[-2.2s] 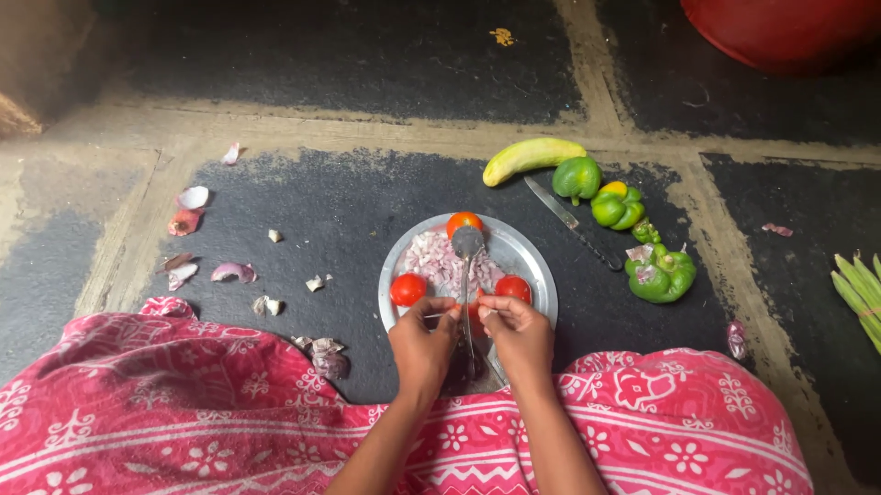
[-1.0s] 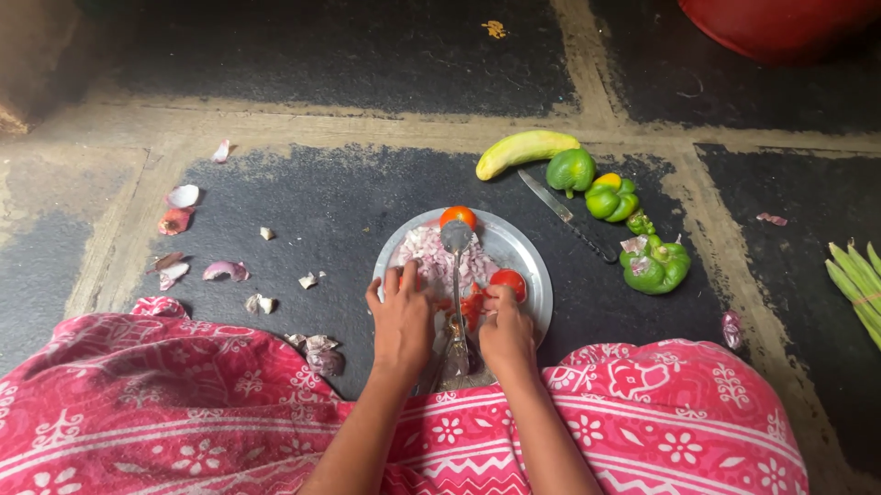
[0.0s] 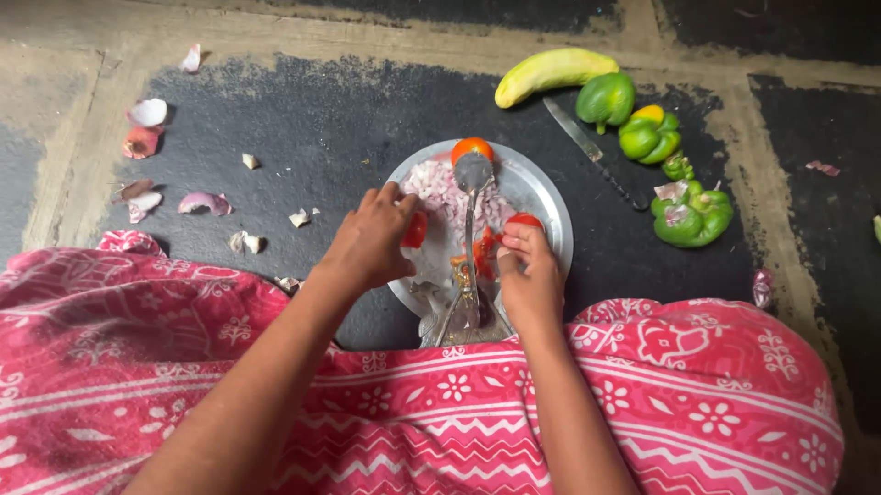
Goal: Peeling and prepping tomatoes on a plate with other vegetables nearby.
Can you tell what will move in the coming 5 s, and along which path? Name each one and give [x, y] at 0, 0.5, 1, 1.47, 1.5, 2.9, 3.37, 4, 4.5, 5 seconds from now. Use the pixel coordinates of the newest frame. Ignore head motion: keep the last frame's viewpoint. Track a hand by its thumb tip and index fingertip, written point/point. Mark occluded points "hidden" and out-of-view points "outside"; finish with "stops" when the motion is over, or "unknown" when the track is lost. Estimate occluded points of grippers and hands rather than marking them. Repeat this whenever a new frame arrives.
red tomato half: [414, 228] [419, 227] [420, 225] [435, 210] [437, 211] [466, 228] [469, 230] [466, 223] stops
left hand: [409, 273]/[414, 207] [410, 249]/[419, 197] [419, 246]/[417, 195] [447, 237]/[426, 183] [452, 240]/[430, 185] [485, 268]/[456, 205] [490, 266]/[461, 211] [481, 253]/[464, 205] stops
right hand: [503, 251]/[507, 228] [494, 245]/[499, 223] [493, 241]/[498, 221] [498, 237]/[499, 221] [500, 236]/[499, 220] [517, 203]/[503, 201] [526, 195]/[501, 191] [499, 204]/[483, 200] [498, 205]/[484, 201] [492, 208]/[483, 210]

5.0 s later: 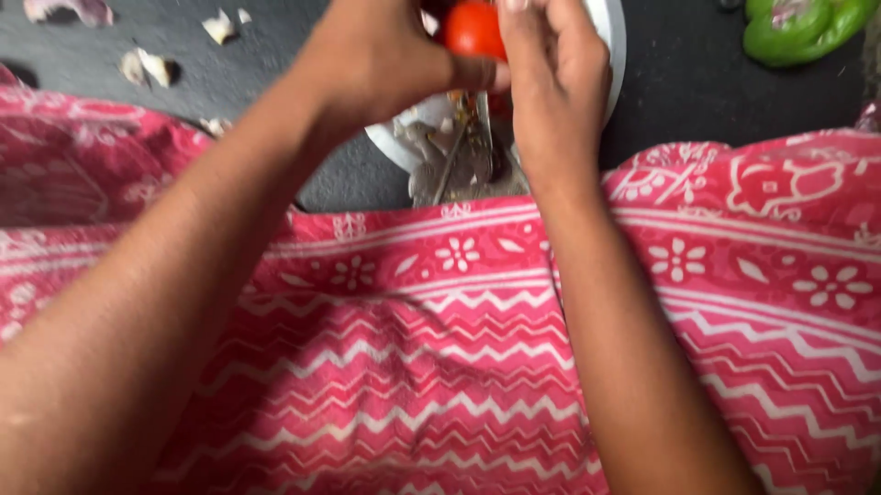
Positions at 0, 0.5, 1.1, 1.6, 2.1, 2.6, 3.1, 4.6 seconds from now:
red tomato half: [472, 30] [465, 41] [480, 85] [472, 73] [474, 72] [471, 74] [473, 70] [475, 67]
left hand: [499, 74]/[480, 15] [490, 93]/[485, 16] [493, 80]/[480, 39] [488, 49]/[483, 41] [490, 49]/[483, 39] [478, 107]/[468, 45] [486, 94]/[489, 69] [490, 88]/[488, 67]
right hand: [518, 2]/[502, 16] [489, 14]/outside [511, 67]/[503, 44] [506, 56]/[498, 26] [507, 46]/[494, 24] [503, 48]/[488, 33] [497, 79]/[492, 40] [504, 62]/[492, 32]

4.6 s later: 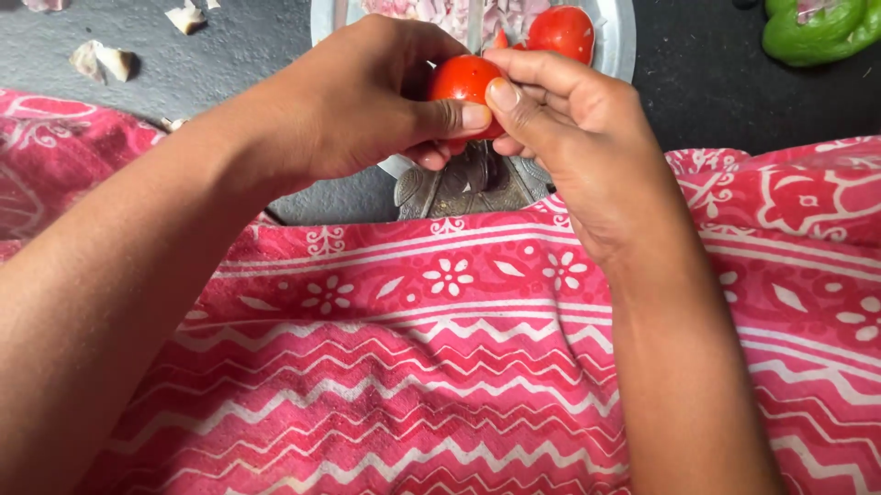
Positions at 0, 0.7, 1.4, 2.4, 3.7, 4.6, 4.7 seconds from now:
red tomato half: [467, 92] [464, 77] [467, 89] [462, 82] [447, 133] [439, 114] [443, 115]
left hand: [483, 117]/[481, 91] [477, 117]/[454, 30] [479, 131]/[459, 49] [472, 117]/[459, 45] [462, 154]/[451, 102] [446, 126]/[445, 103] [445, 117]/[446, 117]
right hand: [499, 89]/[486, 54] [487, 95]/[489, 39] [485, 106]/[494, 56] [487, 102]/[486, 55] [470, 132]/[471, 103] [467, 122]/[475, 94] [465, 117]/[474, 94]

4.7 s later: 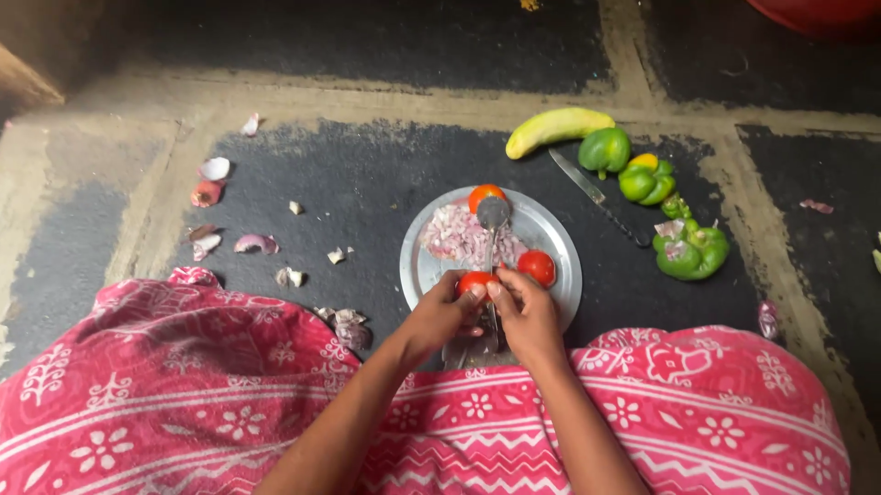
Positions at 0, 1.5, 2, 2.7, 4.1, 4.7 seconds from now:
red tomato half: [478, 285] [491, 323] [491, 327] [492, 290] [483, 289] [487, 302]
left hand: [479, 287]/[479, 284] [485, 345]/[478, 291] [489, 347]/[478, 303] [478, 311]/[472, 273] [483, 300]/[473, 283] [487, 310]/[478, 292]
right hand: [491, 287]/[496, 272] [495, 333]/[499, 313] [497, 335]/[490, 309] [501, 297]/[498, 273] [492, 295]/[495, 275] [500, 307]/[498, 285]

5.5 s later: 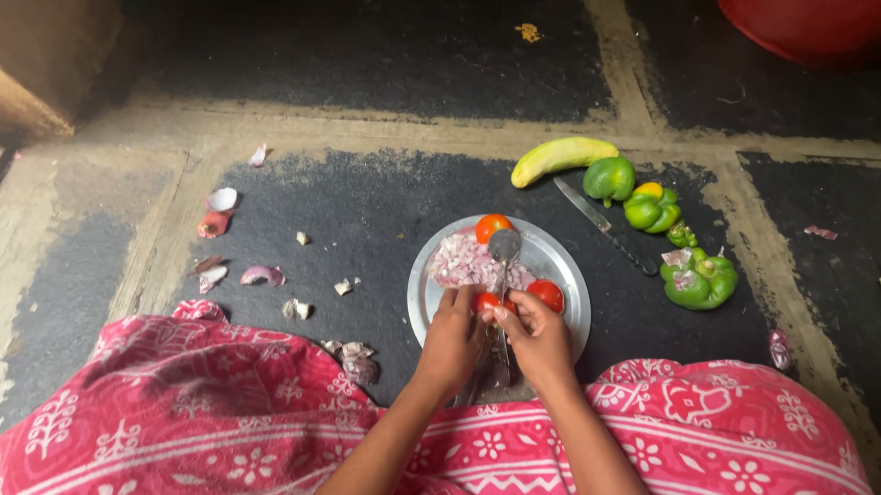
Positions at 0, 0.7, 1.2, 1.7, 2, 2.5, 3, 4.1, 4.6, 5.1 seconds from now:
red tomato half: [491, 305] [456, 300] [423, 286] stops
small tomato wedge: hidden [514, 298] [530, 300] [512, 308] [516, 310] [503, 309] [502, 303] [486, 303] [485, 310] [500, 313]
left hand: [488, 312]/[481, 289] [470, 309]/[456, 288] [504, 314]/[489, 304] [507, 324]/[502, 310] [509, 323]/[507, 304] [506, 312]/[508, 299] [493, 300]/[499, 299] [487, 307]/[489, 297] [488, 308]/[486, 301] [487, 315]/[493, 302]
right hand: [500, 312]/[505, 295] [517, 305]/[516, 281] [529, 312]/[537, 288] [505, 331]/[519, 299] [524, 333]/[528, 286] [518, 310]/[512, 300] [510, 303]/[505, 294] [502, 306]/[501, 298] [501, 314]/[499, 306] [523, 304]/[517, 288]

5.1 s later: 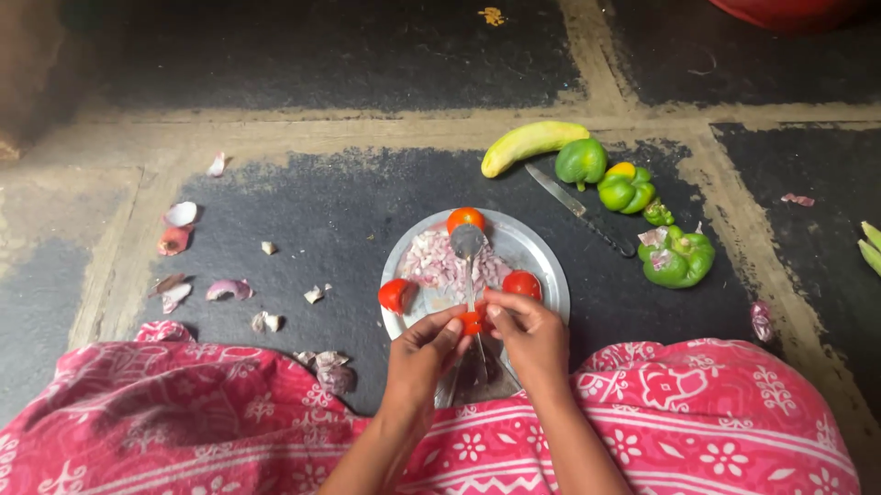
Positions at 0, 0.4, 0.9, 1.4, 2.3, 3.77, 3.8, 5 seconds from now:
right hand: [494, 310]/[487, 294] [480, 332]/[476, 316] [475, 324]/[474, 311] [477, 317]/[476, 308] [481, 329]/[479, 315] [488, 311]/[484, 300] [485, 313]/[481, 303] [494, 315]/[490, 299]

